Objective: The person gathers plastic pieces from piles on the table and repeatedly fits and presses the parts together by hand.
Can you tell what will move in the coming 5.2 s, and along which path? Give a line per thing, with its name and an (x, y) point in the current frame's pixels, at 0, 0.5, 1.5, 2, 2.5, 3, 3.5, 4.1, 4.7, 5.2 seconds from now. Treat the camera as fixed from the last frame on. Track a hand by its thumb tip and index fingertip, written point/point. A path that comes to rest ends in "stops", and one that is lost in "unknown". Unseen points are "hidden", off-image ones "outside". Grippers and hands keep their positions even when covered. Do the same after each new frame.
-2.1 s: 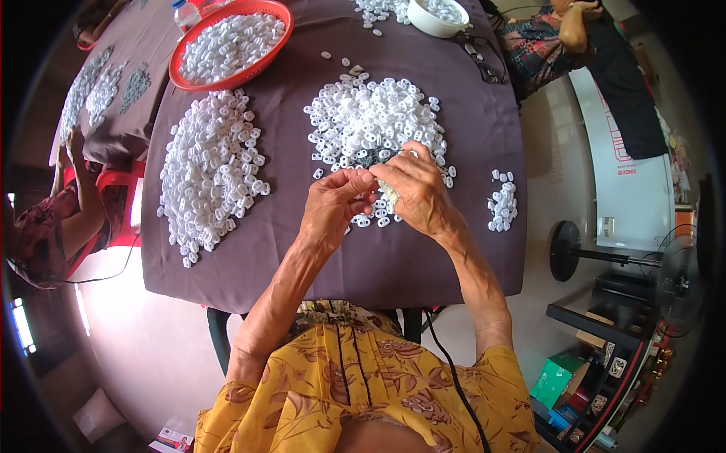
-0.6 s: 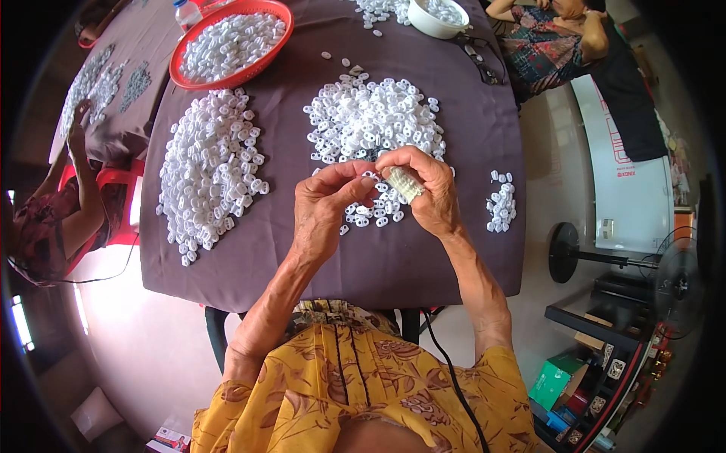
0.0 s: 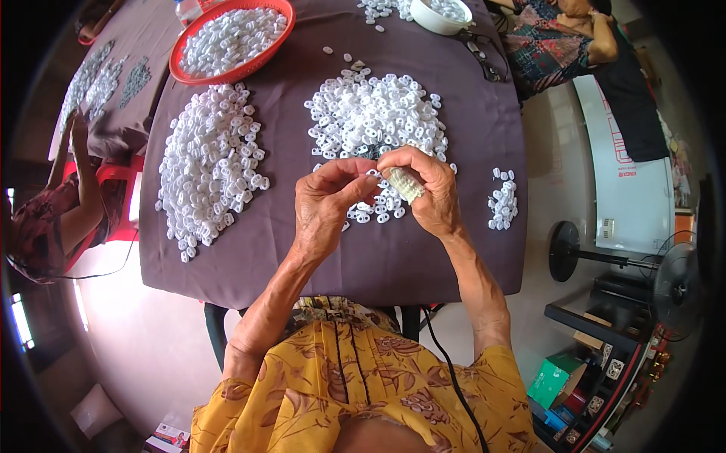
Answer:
white plastic cord-lock insert: (373, 173) (370, 175) (349, 161) (371, 156) (384, 157) (385, 160) stops
left hand: (371, 179)/(373, 170) (370, 178)/(369, 165) (346, 161)/(350, 158) (373, 160)/(374, 151) (385, 162)/(387, 151) (385, 162)/(386, 158) (387, 162)/(388, 155) (383, 164)/(386, 160) stops
right hand: (399, 175)/(383, 168) (387, 176)/(379, 171) (388, 185)/(390, 184) (412, 149)/(402, 137) (413, 150)/(411, 136) (411, 156)/(409, 147) (417, 149)/(411, 138) (407, 148)/(398, 137) (407, 150)/(399, 138) (410, 157)/(399, 140)

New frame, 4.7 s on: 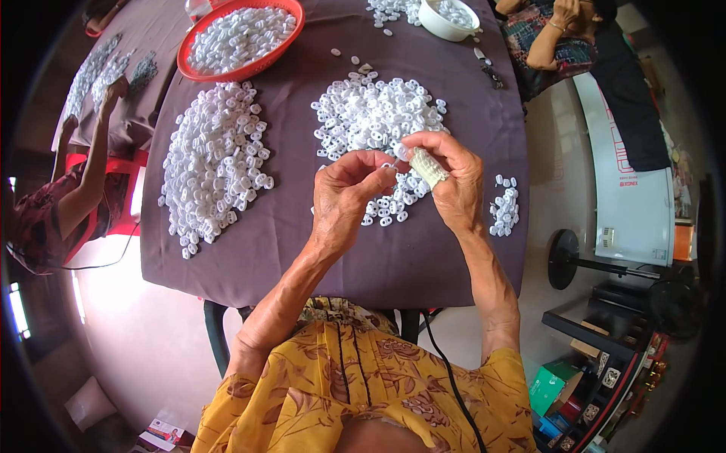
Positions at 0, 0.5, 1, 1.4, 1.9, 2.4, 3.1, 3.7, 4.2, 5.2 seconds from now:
white oval plastic cord-lock shell: (402, 151) (400, 154) (399, 155) (397, 153) (392, 150) (389, 149) (387, 157) (382, 158) hidden hidden
left hand: (391, 171)/(394, 168) (391, 172)/(395, 168) (391, 173)/(395, 169) (388, 169)/(392, 167) (381, 168)/(386, 166) (380, 164)/(385, 165) (382, 167)/(382, 164) (376, 160)/(382, 167) (367, 151)/(379, 166) (376, 162)/(382, 172)
right hand: (413, 155)/(405, 143) (415, 161)/(405, 144) (413, 164)/(404, 146) (410, 163)/(403, 145) (407, 156)/(399, 142) (403, 158)/(396, 141) (400, 163)/(392, 148) (393, 167)/(387, 149) (400, 175)/(389, 152) (390, 184)/(389, 165)

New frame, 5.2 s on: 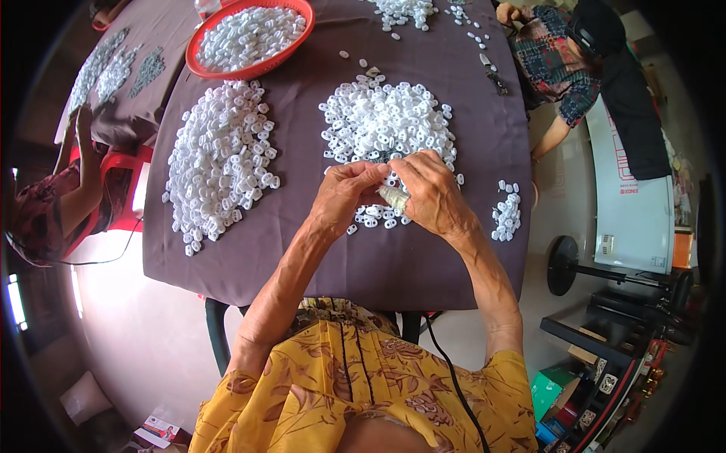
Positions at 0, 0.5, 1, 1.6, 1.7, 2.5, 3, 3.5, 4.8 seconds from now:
left hand: (384, 165)/(389, 175) (382, 169)/(386, 179) (370, 177)/(376, 187) (241, 154)/(243, 149) (225, 156)/(223, 149) (371, 196)/(372, 186) (383, 185)/(383, 182) (379, 175)/(379, 177) (386, 174)/(386, 171)
right hand: (396, 186)/(396, 168) (403, 181)/(398, 175) (385, 189)/(386, 183) (409, 171)/(411, 153) (424, 173)/(422, 161) (399, 182)/(397, 184) (392, 180)/(390, 178) (389, 174)/(389, 171) (408, 170)/(400, 165)

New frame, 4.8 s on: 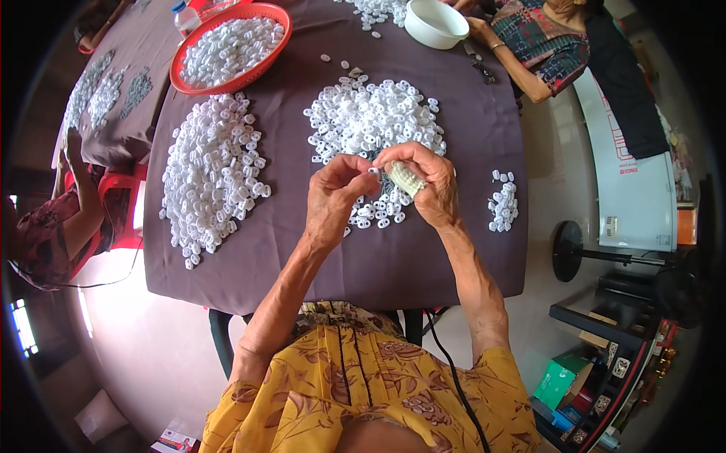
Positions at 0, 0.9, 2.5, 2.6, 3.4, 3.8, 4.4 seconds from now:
left hand: (371, 174)/(371, 171) (361, 169)/(360, 160) (366, 177)/(361, 160) (366, 176)/(361, 160) (360, 168)/(355, 153) (360, 168)/(355, 153) (355, 167)/(361, 158)
right hand: (392, 168)/(383, 164) (392, 174)/(383, 166) (387, 176)/(380, 169) (388, 176)/(381, 169) (375, 172)/(372, 163) (380, 172)/(369, 161) (375, 173)/(372, 171)

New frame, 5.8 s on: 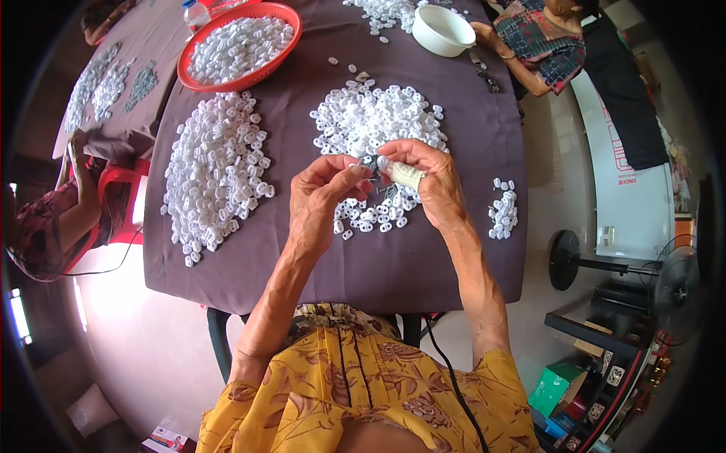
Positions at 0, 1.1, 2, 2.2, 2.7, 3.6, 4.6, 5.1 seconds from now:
white oval plastic cord-lock shell: (382, 162) (381, 173) (385, 155) (384, 151) (376, 149) (370, 153) (370, 167) (371, 164)
left hand: (356, 167)/(360, 167) (360, 167)/(366, 166) (367, 171)/(373, 169) (368, 170)/(374, 168) (366, 168)/(372, 164) (364, 169)/(367, 165) (370, 174)/(371, 171) (364, 169)/(372, 172)
right hand: (391, 168)/(380, 153) (389, 171)/(383, 161) (395, 156)/(383, 145) (394, 155)/(382, 142) (391, 155)/(377, 138) (386, 162)/(373, 146) (382, 171)/(372, 160) (381, 173)/(372, 158)

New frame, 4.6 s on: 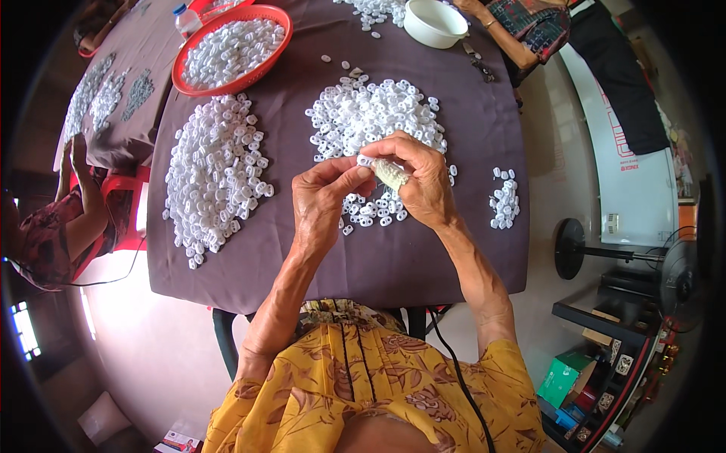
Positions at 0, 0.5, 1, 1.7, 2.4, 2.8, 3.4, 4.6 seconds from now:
white oval plastic cord-lock shell: (365, 161) (366, 158) (371, 164) (375, 159) (379, 151) (377, 152) (376, 154) (375, 162)
right hand: (378, 164)/(367, 153) (377, 166)/(367, 152) (375, 179)/(371, 148) (389, 163)/(381, 150) (393, 156)/(383, 143) (392, 156)/(382, 144) (392, 161)/(380, 146) (389, 165)/(379, 155)

